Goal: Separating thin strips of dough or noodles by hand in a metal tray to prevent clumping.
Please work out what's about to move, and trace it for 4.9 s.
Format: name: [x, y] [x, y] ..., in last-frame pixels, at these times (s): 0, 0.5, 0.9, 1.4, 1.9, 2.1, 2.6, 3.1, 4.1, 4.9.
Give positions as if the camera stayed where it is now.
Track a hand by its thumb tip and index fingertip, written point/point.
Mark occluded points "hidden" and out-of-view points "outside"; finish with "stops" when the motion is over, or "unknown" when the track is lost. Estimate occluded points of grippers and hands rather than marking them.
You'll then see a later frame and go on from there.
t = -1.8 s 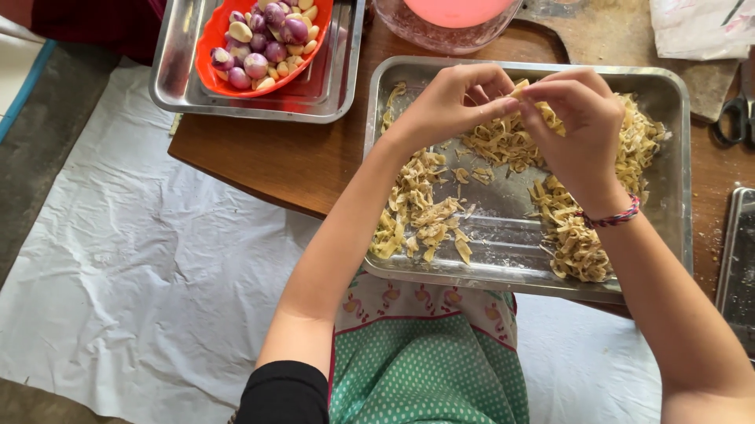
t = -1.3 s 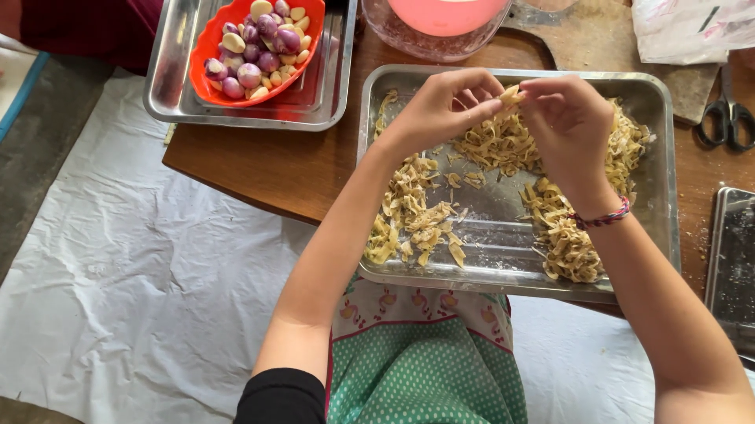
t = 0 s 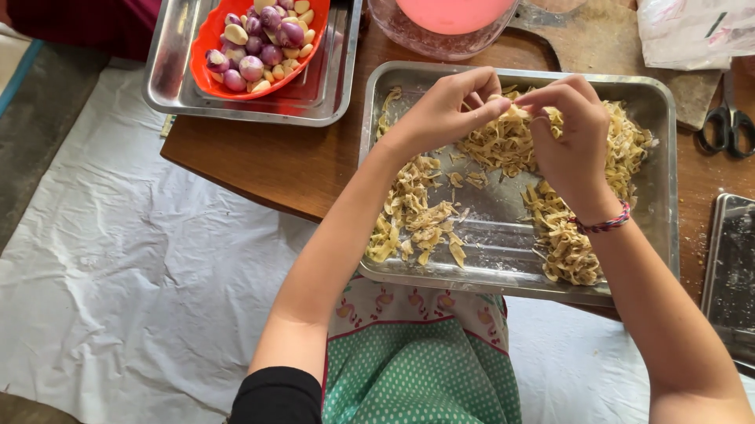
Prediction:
small clump of pale yellow noodle strips: [511, 108] [507, 111] [510, 110] [526, 109] [520, 98] [519, 99] [497, 63] [514, 101] [506, 93] [507, 85]
left hand: [511, 106]/[490, 112] [495, 112]/[507, 108] [499, 110]/[498, 115] [520, 129]/[515, 133] [510, 108]/[524, 113] [514, 110]/[523, 114] [500, 79]/[503, 88] [521, 119]/[527, 102] [513, 91]/[500, 100] [509, 97]/[498, 99]
right hand: [541, 114]/[519, 103] [537, 105]/[514, 121] [553, 100]/[527, 110] [545, 93]/[554, 84] [515, 105]/[537, 77] [520, 101]/[531, 101] [545, 86]/[545, 79] [521, 108]/[533, 78] [522, 107]/[538, 80] [560, 82]/[575, 65]

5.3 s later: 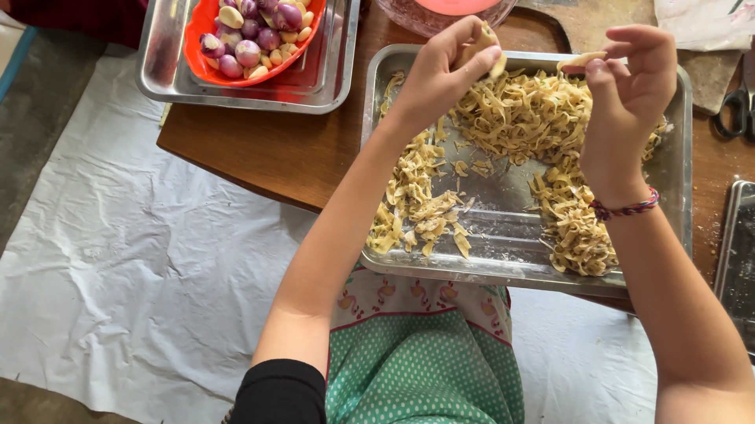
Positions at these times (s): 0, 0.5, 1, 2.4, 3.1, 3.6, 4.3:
small clump of pale yellow noodle strips: [491, 49] [520, 78] [527, 87] [528, 92] [522, 91] [509, 71] [518, 75]
left hand: [500, 53]/[490, 62] [516, 70]/[509, 76] [525, 97]/[535, 86] [523, 98]/[529, 88] [523, 100]/[518, 94] [510, 80]/[507, 72] [519, 86]/[522, 71]
right hand: [592, 60]/[611, 36] [549, 71]/[583, 44] [525, 89]/[556, 52] [537, 88]/[547, 61] [522, 90]/[541, 65] [566, 86]/[573, 60] [518, 91]/[528, 58]

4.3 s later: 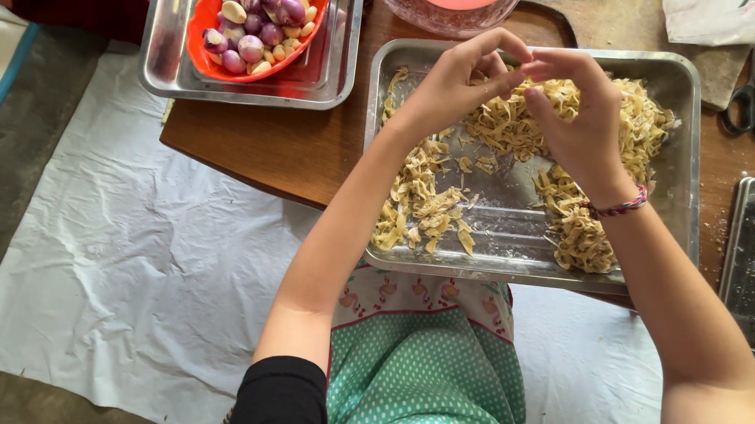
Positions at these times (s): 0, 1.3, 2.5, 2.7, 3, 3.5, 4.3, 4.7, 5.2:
small clump of pale yellow noodle strips: [524, 69] [501, 82] [524, 72] [527, 73] [529, 72] [537, 72] [546, 69] [472, 103] [459, 120]
left hand: [525, 81]/[528, 66] [504, 72]/[492, 87] [527, 87]/[517, 90] [531, 87]/[519, 92] [524, 83]/[516, 88] [513, 81]/[505, 88] [511, 93]/[493, 94] [507, 46]/[509, 71] [488, 28]/[519, 59]
right hand: [523, 86]/[534, 52] [504, 109]/[498, 111] [526, 77]/[523, 77] [525, 78]/[528, 79] [530, 76]/[533, 78] [562, 68]/[562, 72] [555, 67]/[554, 68] [551, 72]/[550, 66] [453, 151]/[461, 117]

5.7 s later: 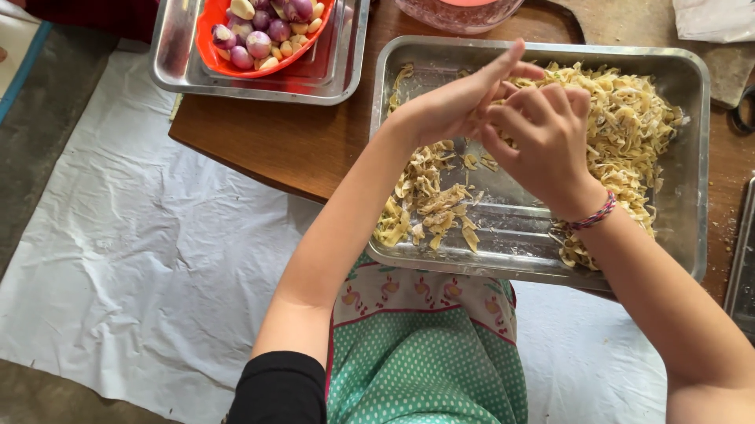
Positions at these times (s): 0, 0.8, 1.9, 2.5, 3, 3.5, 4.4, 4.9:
small clump of pale yellow noodle strips: [486, 115] [537, 77] [527, 78] [516, 81] [520, 77] [523, 78] [530, 61] [519, 59]
left hand: [521, 49]/[554, 81] [526, 77]/[525, 76] [514, 62]/[521, 53] [508, 64]/[522, 66] [530, 90]/[520, 86] [537, 105]/[520, 83] [508, 65]/[515, 57] [492, 40]/[499, 34]
right hand: [476, 118]/[489, 120] [550, 82]/[548, 68] [563, 90]/[544, 85] [517, 92]/[521, 87] [526, 86]/[527, 74] [523, 86]/[530, 81] [563, 61]/[567, 62] [587, 48]/[593, 51]

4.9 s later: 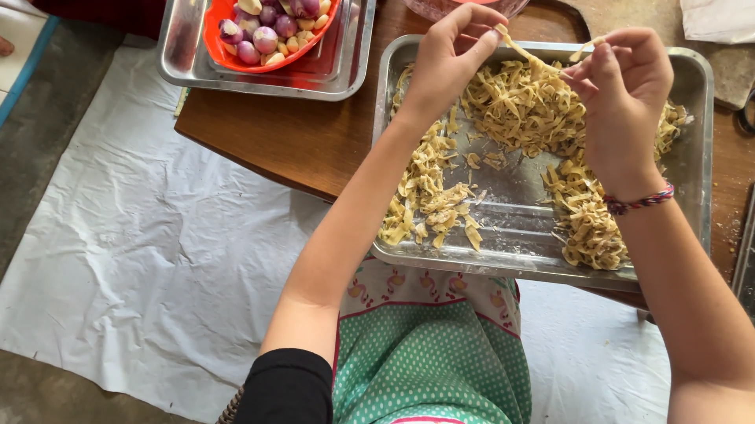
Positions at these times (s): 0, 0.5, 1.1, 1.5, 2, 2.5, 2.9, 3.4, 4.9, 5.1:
small clump of pale yellow noodle strips: [527, 54] [487, 23] [529, 57] [533, 76] [543, 77] [543, 76] [523, 62] [544, 70] [537, 69] [534, 72]
left hand: [500, 35]/[507, 29] [486, 16]/[493, 9] [532, 54]/[540, 64] [540, 71]/[549, 81] [531, 84]/[551, 70] [536, 91]/[540, 69] [520, 65]/[526, 38] [545, 82]/[545, 44] [532, 65]/[539, 46] [535, 68]/[538, 51]
right hand: [596, 43]/[602, 47] [612, 34]/[615, 39] [546, 69]/[551, 77] [515, 93]/[520, 82] [539, 75]/[547, 68] [560, 62]/[567, 55] [607, 49]/[596, 41] [537, 72]/[548, 59] [567, 82]/[549, 73] [560, 81]/[541, 75]

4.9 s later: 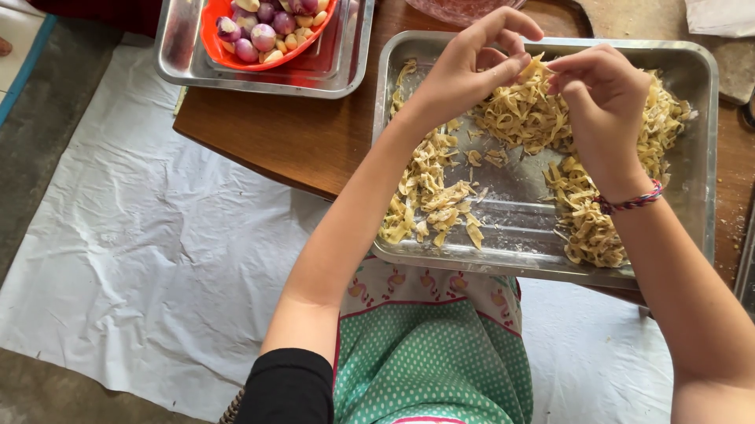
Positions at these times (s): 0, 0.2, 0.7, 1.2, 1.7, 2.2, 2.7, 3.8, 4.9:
small clump of pale yellow noodle strips: [537, 66] [534, 68] [546, 74] [538, 55] [556, 52] [565, 59] [561, 63] [547, 69] [523, 64]
left hand: [532, 61]/[539, 43] [535, 64]/[538, 48] [550, 88]/[519, 84] [524, 48]/[525, 47] [495, 26]/[503, 26] [544, 84]/[548, 52] [544, 66]/[528, 72] [532, 76]/[522, 80] [524, 54]/[512, 75]
right hand: [568, 79]/[549, 70] [561, 78]/[541, 72] [547, 72]/[556, 60] [585, 63]/[576, 56] [610, 56]/[606, 44] [576, 56]/[582, 50] [566, 52]/[576, 58] [588, 71]/[573, 65] [574, 57]/[569, 57]

